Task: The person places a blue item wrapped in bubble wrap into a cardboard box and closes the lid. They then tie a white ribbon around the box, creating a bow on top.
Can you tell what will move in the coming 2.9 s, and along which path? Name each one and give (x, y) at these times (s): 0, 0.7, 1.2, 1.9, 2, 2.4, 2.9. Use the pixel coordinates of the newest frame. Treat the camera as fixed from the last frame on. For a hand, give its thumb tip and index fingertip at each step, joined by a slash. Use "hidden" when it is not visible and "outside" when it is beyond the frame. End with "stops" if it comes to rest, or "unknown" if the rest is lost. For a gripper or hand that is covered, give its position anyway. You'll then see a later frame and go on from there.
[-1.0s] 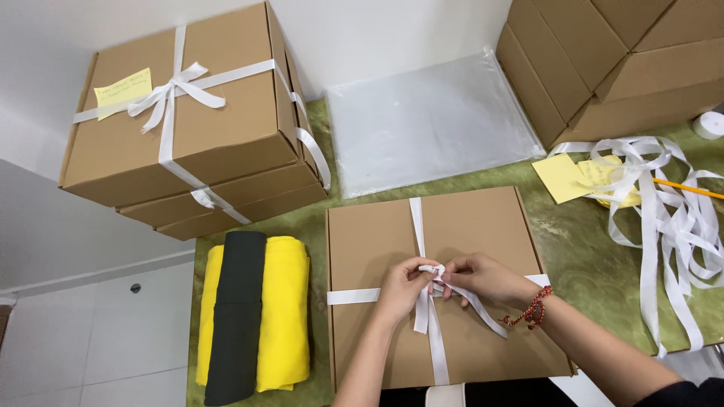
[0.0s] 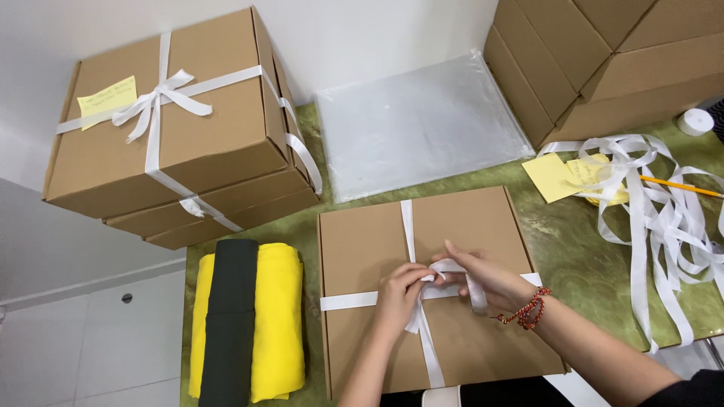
white satin ribbon: (430, 280) (433, 281) (420, 282) (412, 286) (413, 285) (421, 275) (424, 284)
left hand: (425, 279)/(436, 273) (420, 280)/(435, 272) (401, 280)/(409, 275) (401, 299)/(398, 283) (421, 292)/(411, 276) (419, 277)/(417, 275) (423, 275)/(419, 279)
right hand: (439, 246)/(428, 264) (436, 280)/(433, 285) (443, 274)/(439, 279) (446, 278)/(445, 285) (436, 266)/(434, 272) (437, 278)/(429, 269) (435, 302)/(454, 314)

